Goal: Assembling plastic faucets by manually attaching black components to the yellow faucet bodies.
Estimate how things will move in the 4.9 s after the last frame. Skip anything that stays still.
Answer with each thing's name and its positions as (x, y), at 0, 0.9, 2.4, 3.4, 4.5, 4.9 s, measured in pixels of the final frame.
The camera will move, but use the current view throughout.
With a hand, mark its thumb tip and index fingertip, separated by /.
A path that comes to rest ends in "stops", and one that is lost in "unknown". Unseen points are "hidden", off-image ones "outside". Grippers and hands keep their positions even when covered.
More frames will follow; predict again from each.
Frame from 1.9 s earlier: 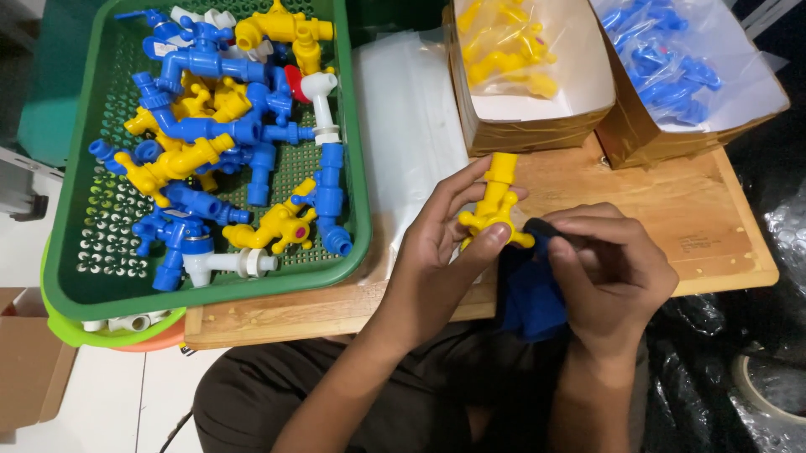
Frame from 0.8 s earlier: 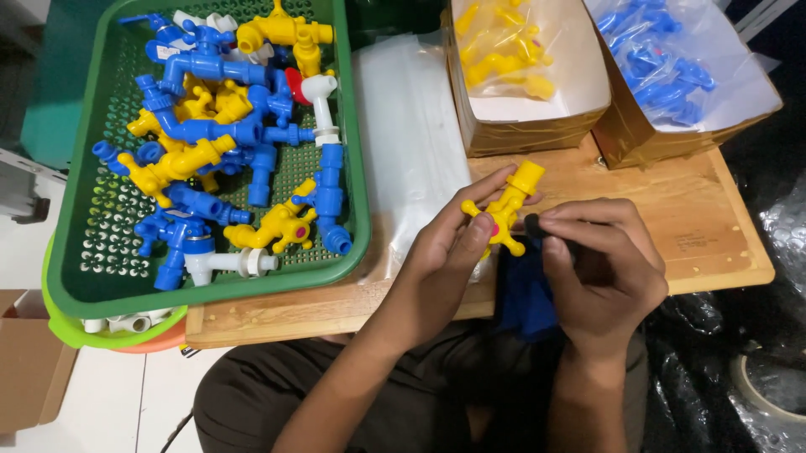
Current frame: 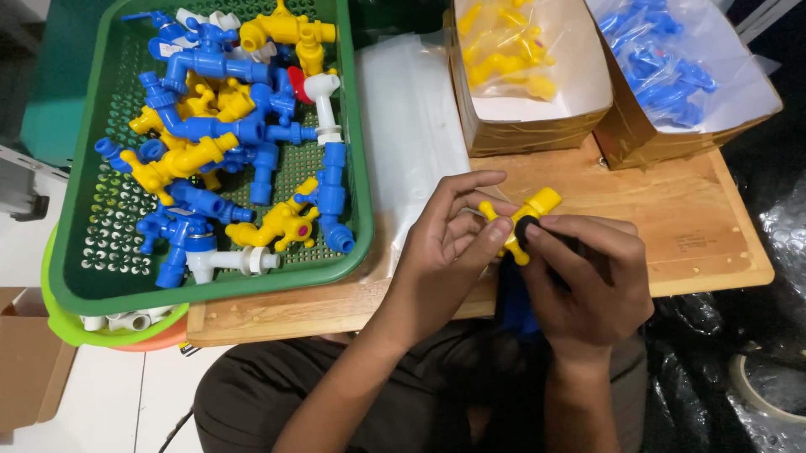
yellow plastic faucet: (514, 224) (514, 242) (507, 226) stops
dark blue cloth with black tip: (519, 277) (525, 277) (545, 276) (544, 284) (538, 283) (536, 288)
left hand: (506, 223)/(501, 178) (503, 225)/(507, 186) (536, 264)/(501, 185) (538, 264)/(514, 191) (533, 257)/(504, 194) (537, 258)/(494, 184)
right hand: (531, 228)/(529, 230) (529, 243)/(533, 248) (590, 227)/(615, 240) (565, 246)/(580, 233) (552, 244)/(576, 234) (546, 245)/(550, 246)

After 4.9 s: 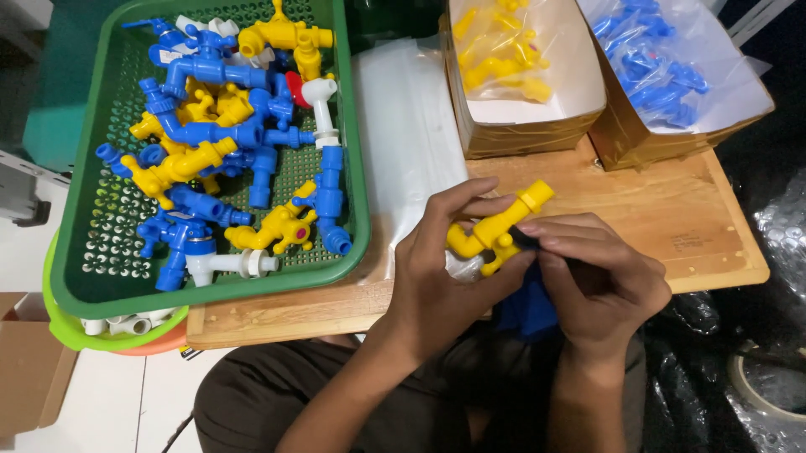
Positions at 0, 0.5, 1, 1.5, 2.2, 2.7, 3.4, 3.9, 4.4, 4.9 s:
yellow plastic faucet: (499, 228) (498, 224) (510, 234) (494, 216) (493, 207) (498, 212) (509, 223) (513, 214) (505, 197) (501, 195)
dark blue cloth with black tip: (530, 287) (532, 280) (532, 287) (527, 279) (521, 276) (531, 275) (536, 262) (529, 261) (523, 264) (517, 266)
left hand: (531, 257)/(488, 185) (522, 249)/(495, 196) (532, 266)/(509, 213) (504, 231)/(489, 201) (517, 244)/(481, 180) (477, 222)/(494, 182) (533, 265)/(512, 187) (516, 242)/(510, 190) (500, 224)/(505, 195) (491, 220)/(460, 171)
right hand: (540, 245)/(544, 245) (551, 239)/(566, 230) (541, 247)/(570, 240) (549, 237)/(574, 258) (537, 262)/(532, 230) (559, 223)/(578, 229) (529, 247)/(544, 222) (531, 225)/(539, 208) (530, 216)/(537, 206) (537, 214)/(530, 208)

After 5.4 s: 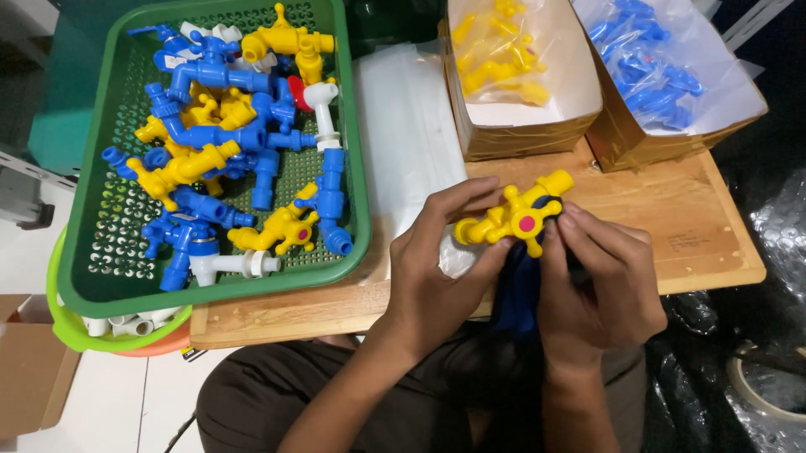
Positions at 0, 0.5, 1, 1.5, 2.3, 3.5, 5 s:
left hand: (508, 238)/(489, 183) (516, 240)/(496, 187) (497, 223)/(502, 192) (494, 225)/(507, 199) (493, 227)/(497, 191) (504, 236)/(511, 207) (513, 236)/(495, 191)
right hand: (555, 216)/(560, 223) (539, 231)/(556, 233) (529, 220)/(533, 227) (532, 223)/(536, 226) (533, 224)/(545, 262) (540, 227)/(567, 260) (539, 221)/(569, 259)

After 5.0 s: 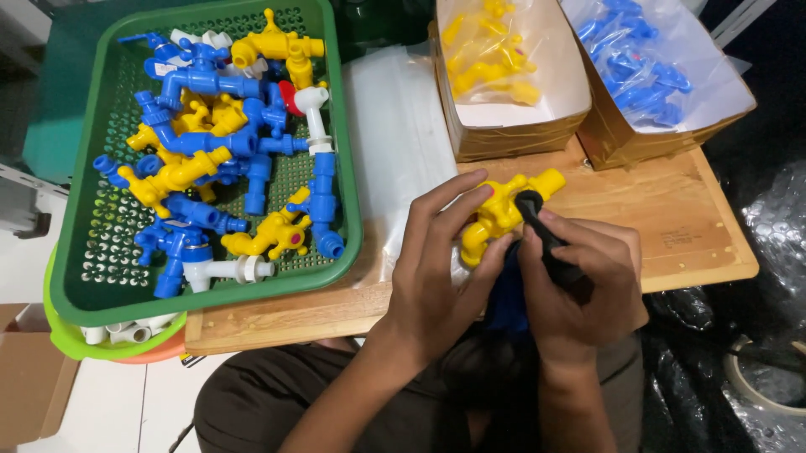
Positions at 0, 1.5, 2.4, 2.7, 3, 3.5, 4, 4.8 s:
yellow plastic faucet: (502, 211) (530, 224) (499, 215) (500, 219) (510, 218) (516, 217) (499, 217) (497, 216)
dark blue cloth with black tip: (521, 264) (552, 259) (521, 270) stops
left hand: (502, 234)/(482, 190) (519, 253)/(532, 239) (499, 236)/(472, 187) (495, 236)/(495, 206) (496, 241)/(507, 216) (499, 244)/(511, 217) (500, 237)/(477, 190) (497, 230)/(484, 193)
right hand: (528, 219)/(559, 256) (532, 233)/(562, 259) (521, 230)/(550, 262) (525, 232)/(554, 256) (539, 228)/(569, 257) (526, 226)/(555, 259) (517, 236)/(547, 264) (526, 227)/(539, 263)

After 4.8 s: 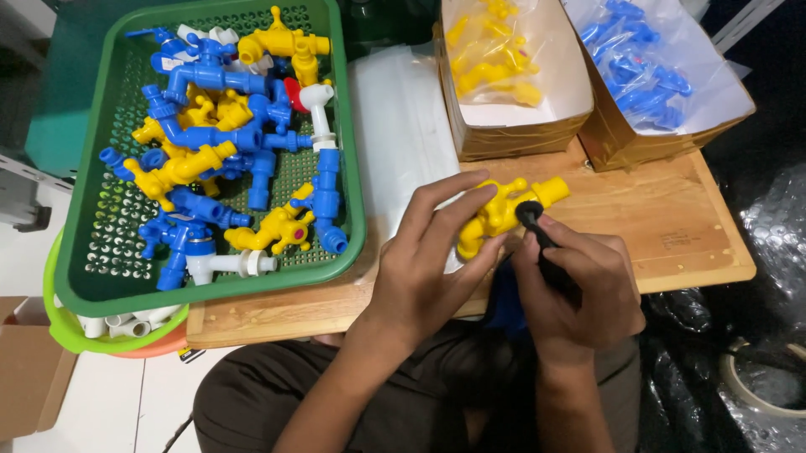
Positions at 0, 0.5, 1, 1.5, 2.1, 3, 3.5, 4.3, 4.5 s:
yellow plastic faucet: (501, 214) (505, 217) (509, 225) (504, 220) (504, 222) (509, 231) (503, 225) (506, 226) (510, 231)
dark blue cloth with black tip: (520, 267) (523, 265) (544, 269) (538, 267) (541, 265) (544, 267) (524, 274) stops
left hand: (501, 228)/(489, 191) (510, 234)/(487, 188) (506, 244)/(478, 189) (509, 236)/(477, 182) (510, 237)/(481, 181) (514, 256)/(492, 196) (512, 249)/(483, 190) (517, 253)/(491, 188) (521, 261)/(496, 198)
right hand: (528, 226)/(541, 262) (526, 229)/(542, 258) (526, 238)/(555, 243) (528, 238)/(535, 233) (539, 233)/(547, 226) (534, 238)/(544, 230) (531, 240)/(540, 232) (536, 240)/(542, 235) (543, 246)/(554, 236)

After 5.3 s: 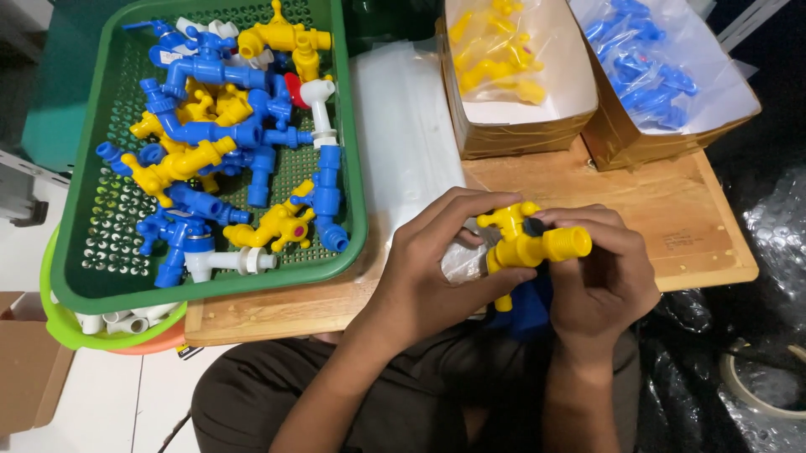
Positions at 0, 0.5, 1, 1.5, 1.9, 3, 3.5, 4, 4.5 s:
yellow plastic faucet: (521, 247) (508, 234) (493, 220) (503, 223) (497, 225) (495, 222) (501, 206) (489, 212) (499, 229)
dark blue cloth with black tip: (531, 293) (524, 288) (516, 279) (514, 275) (512, 274) (512, 274) (523, 265) (517, 266) (527, 280)
left hand: (531, 274)/(519, 204) (516, 254)/(499, 191) (501, 226)/(467, 180) (509, 236)/(496, 195) (509, 237)/(480, 189) (508, 232)/(474, 191) (502, 231)/(511, 212) (497, 219)/(470, 185) (519, 234)/(476, 193)
right hand: (563, 239)/(571, 230) (543, 241)/(560, 230) (519, 232)/(529, 227) (531, 218)/(526, 218) (534, 224)/(531, 223) (538, 221)/(533, 218) (513, 216)/(514, 206) (531, 213)/(523, 206) (533, 215)/(537, 211)

